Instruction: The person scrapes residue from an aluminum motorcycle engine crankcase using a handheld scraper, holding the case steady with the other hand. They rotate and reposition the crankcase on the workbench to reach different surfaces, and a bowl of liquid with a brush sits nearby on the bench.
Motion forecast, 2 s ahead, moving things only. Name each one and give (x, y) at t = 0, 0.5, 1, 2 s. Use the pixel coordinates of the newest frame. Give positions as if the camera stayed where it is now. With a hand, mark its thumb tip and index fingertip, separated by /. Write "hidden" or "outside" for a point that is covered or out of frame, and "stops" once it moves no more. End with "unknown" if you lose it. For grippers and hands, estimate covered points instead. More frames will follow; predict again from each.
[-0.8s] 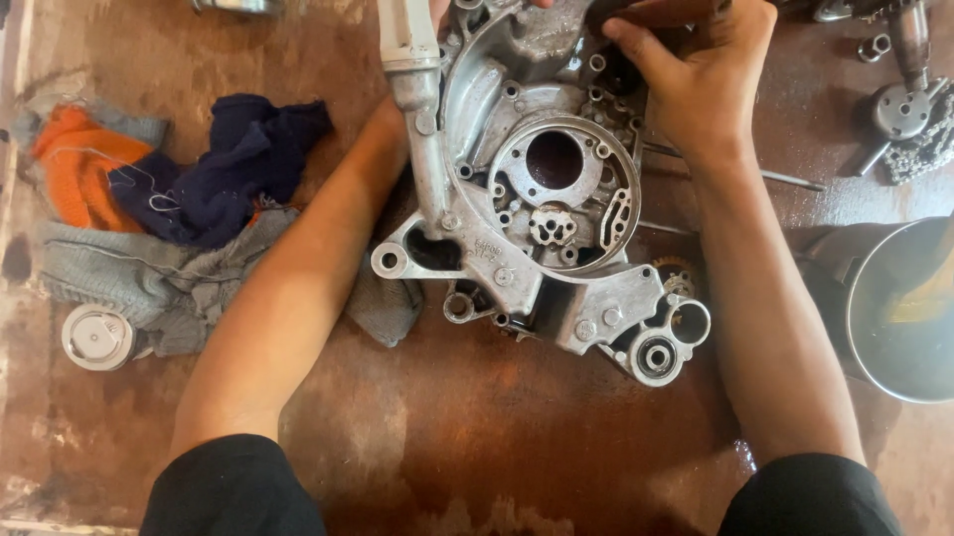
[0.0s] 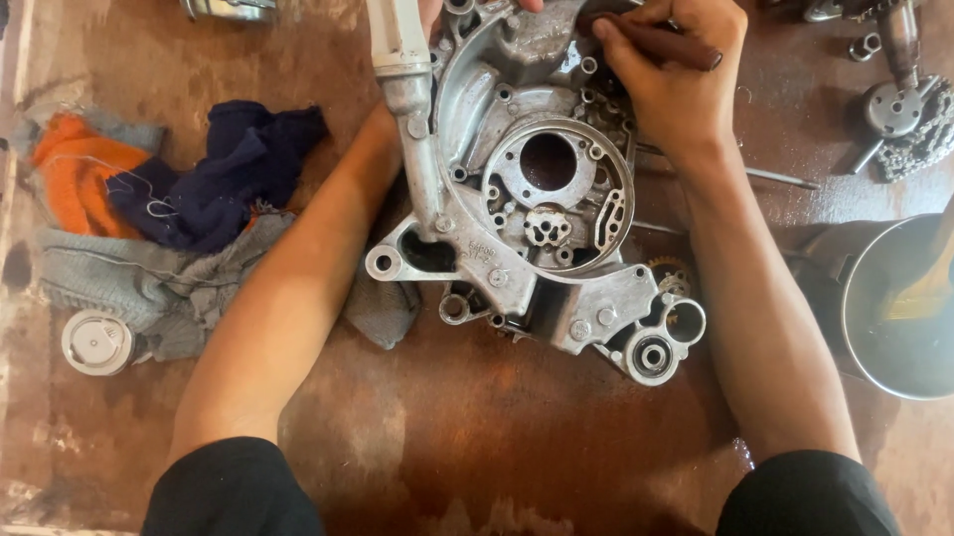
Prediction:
left hand: (363, 170)/(433, 192) (355, 176)/(427, 195) (395, 14)/(491, 51) outside
right hand: (605, 30)/(625, 34) (605, 25)/(634, 35) (587, 26)/(625, 32) (604, 20)/(640, 8)

